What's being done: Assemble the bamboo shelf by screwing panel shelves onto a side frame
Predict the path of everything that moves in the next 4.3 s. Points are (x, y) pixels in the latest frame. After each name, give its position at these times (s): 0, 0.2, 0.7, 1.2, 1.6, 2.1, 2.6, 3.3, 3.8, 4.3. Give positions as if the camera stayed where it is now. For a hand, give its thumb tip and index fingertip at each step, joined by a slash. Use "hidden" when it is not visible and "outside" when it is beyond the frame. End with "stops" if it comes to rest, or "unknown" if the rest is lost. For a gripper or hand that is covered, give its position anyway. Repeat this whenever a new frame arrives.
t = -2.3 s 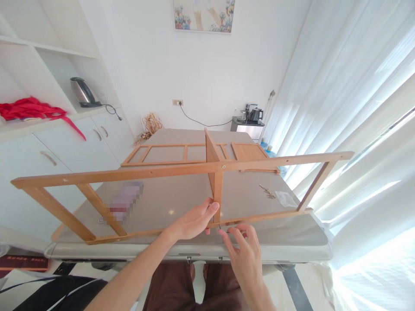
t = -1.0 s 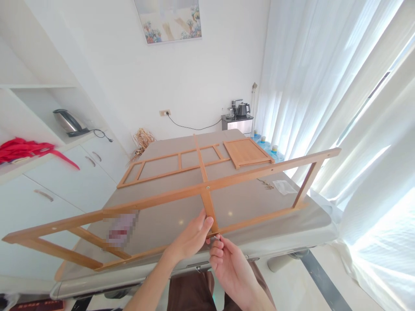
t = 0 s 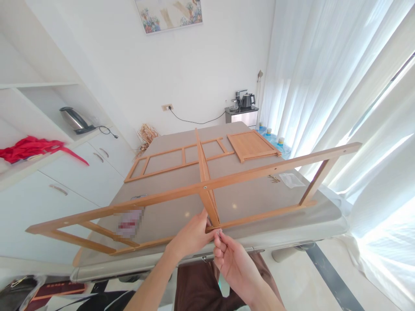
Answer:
bamboo side frame with attached shelf: (211, 206) (212, 205) (215, 206) (215, 202) (215, 203) (208, 199) (204, 208) (196, 210) stops
small metal hex key: (219, 235) (221, 246) (227, 247) (231, 247) (236, 241) (235, 237) hidden hidden hidden hidden
left hand: (217, 230)/(216, 223) (218, 230)/(216, 222) (219, 232)/(217, 221) (216, 235)/(219, 218) (217, 233)/(220, 216) (217, 230)/(220, 212) (206, 235)/(208, 217) (198, 225)/(199, 221) (201, 224)/(198, 223) (203, 222)/(199, 221)
right hand: (218, 232)/(217, 236) (228, 235)/(222, 245) (229, 237)/(226, 239) (222, 237)/(223, 235) (224, 232)/(226, 237) (222, 227)/(223, 234) (247, 235)/(246, 242) (286, 169)/(287, 171) (256, 166)/(257, 164) (308, 151)/(312, 157)

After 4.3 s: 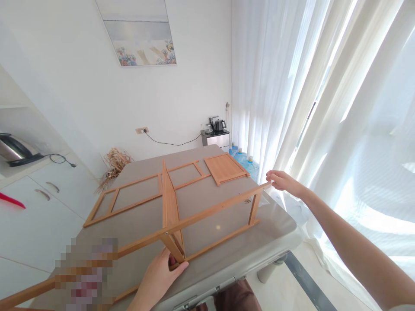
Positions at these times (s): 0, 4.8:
bamboo shelf panel: (226, 168) (222, 157)
right hand: (265, 177)/(268, 182) (234, 147)/(241, 152)

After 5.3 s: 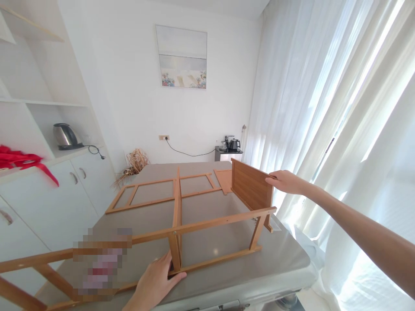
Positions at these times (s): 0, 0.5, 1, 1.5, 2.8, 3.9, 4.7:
bamboo shelf panel: (251, 188) (246, 189) (244, 191) (248, 192) (247, 181) (246, 183) (250, 182)
small metal hex key: hidden hidden hidden hidden (300, 227) hidden (290, 236)
metal screw: hidden hidden hidden hidden hidden (264, 233) (275, 230)
left hand: (181, 270)/(179, 260) (180, 270)/(179, 261) (179, 277)/(171, 266) (251, 202)/(241, 207) (259, 202)/(263, 207) (259, 202)/(264, 206) (261, 199)/(266, 207)
right hand: (265, 180)/(280, 183) (259, 182)/(270, 184) (254, 197)/(264, 197) (256, 201)/(268, 202) (294, 223)/(285, 225) (274, 231)/(266, 229) (277, 226)/(275, 230)

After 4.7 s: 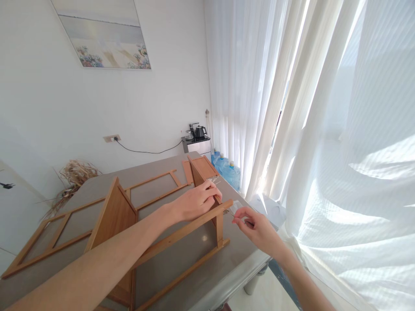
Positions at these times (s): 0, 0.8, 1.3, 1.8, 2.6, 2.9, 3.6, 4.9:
bamboo side frame with attached shelf: (118, 292) (116, 291) (116, 294) (131, 283) (118, 290) (118, 294) (124, 289) (128, 286)
bamboo shelf panel: (200, 177) (199, 176) (196, 177) (193, 176) (194, 178) (195, 179) (191, 178) (197, 179)
small metal hex key: (249, 223) (242, 221) (240, 213) (242, 210) (240, 210) (240, 210) (242, 212) hidden
metal screw: (235, 221) hidden hidden hidden hidden hidden hidden (227, 212)
left hand: (213, 195)/(221, 201) (213, 197)/(223, 199) (212, 196)/(221, 200) (212, 196)/(219, 200) (216, 202)/(224, 197) (219, 211)/(224, 192) (220, 209)/(224, 194) (223, 208)/(224, 193)
right hand: (235, 217)/(235, 220) (230, 212)/(225, 214) (227, 210)/(225, 204) (226, 208)/(226, 204) (225, 207)/(225, 203) (225, 207)/(224, 202) (228, 209)/(227, 197) (235, 217)/(230, 213)

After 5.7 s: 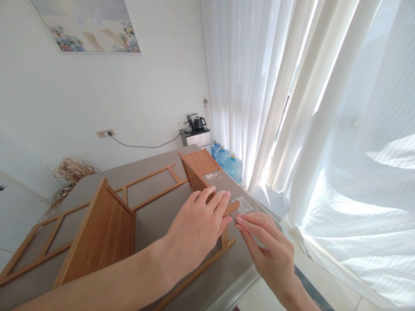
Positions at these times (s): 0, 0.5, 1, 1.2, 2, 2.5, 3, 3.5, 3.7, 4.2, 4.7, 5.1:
bamboo side frame with attached shelf: (123, 307) outside (114, 306) (112, 310) outside outside outside outside outside outside stops
bamboo shelf panel: (196, 179) (195, 179) (195, 180) (194, 179) (192, 181) (195, 181) (192, 179) (188, 180) stops
small metal hex key: hidden hidden (230, 226) (230, 230) (243, 217) (240, 219) (235, 221) (234, 216) (240, 213) (234, 224) (230, 227) (234, 216)
left hand: (230, 218)/(229, 196) (228, 218)/(230, 196) (224, 218)/(229, 198) (224, 219)/(229, 199) (225, 221)/(224, 207) (226, 220)/(227, 203) (226, 220)/(227, 201) (217, 204)/(227, 201) (223, 218)/(227, 201) (224, 222)/(228, 202) (219, 208)/(230, 205) (219, 207)/(229, 203)
right hand: (244, 230)/(236, 226) (240, 228)/(237, 222) (235, 226)/(232, 223) (234, 228)/(232, 222) (240, 218)/(249, 205) (240, 220)/(242, 225) (237, 222)/(235, 224) (234, 221)/(236, 221) (240, 215)/(240, 202) (237, 223)/(237, 224) (231, 232)/(232, 220) (236, 217)/(236, 205)

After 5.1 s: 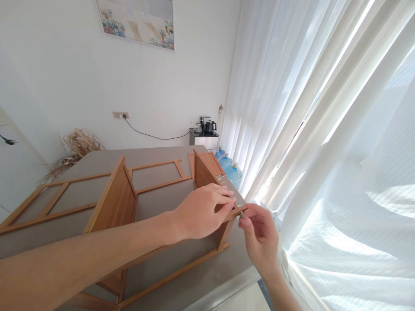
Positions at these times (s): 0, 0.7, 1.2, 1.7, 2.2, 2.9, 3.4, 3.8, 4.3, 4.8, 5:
bamboo side frame with attached shelf: (106, 287) (105, 287) (108, 289) (111, 283) (111, 279) (109, 281) (114, 279) (114, 284) (109, 289) (109, 293) (109, 290)
small metal hex key: (242, 216) (238, 222) (237, 221) (242, 218) (238, 223) (240, 214) (242, 217) (249, 221) (235, 223) (241, 216) (240, 214)
left hand: (233, 203)/(240, 203) (234, 214)/(238, 202) (233, 208)/(239, 203) (234, 214)/(238, 202) (234, 207)/(239, 203) (231, 203)/(239, 202) (233, 214)/(239, 202) (232, 214)/(240, 203) (234, 212)/(240, 202) (234, 213)/(240, 202) (235, 215)/(240, 202)
right hand: (244, 217)/(245, 207) (243, 224)/(243, 222) (239, 222)/(239, 220) (244, 221)/(244, 219) (241, 226)/(244, 223) (242, 220)/(242, 215) (248, 218)/(248, 218) (243, 223)/(243, 218) (239, 224)/(241, 220) (243, 218)/(242, 218) (242, 212)/(244, 218)

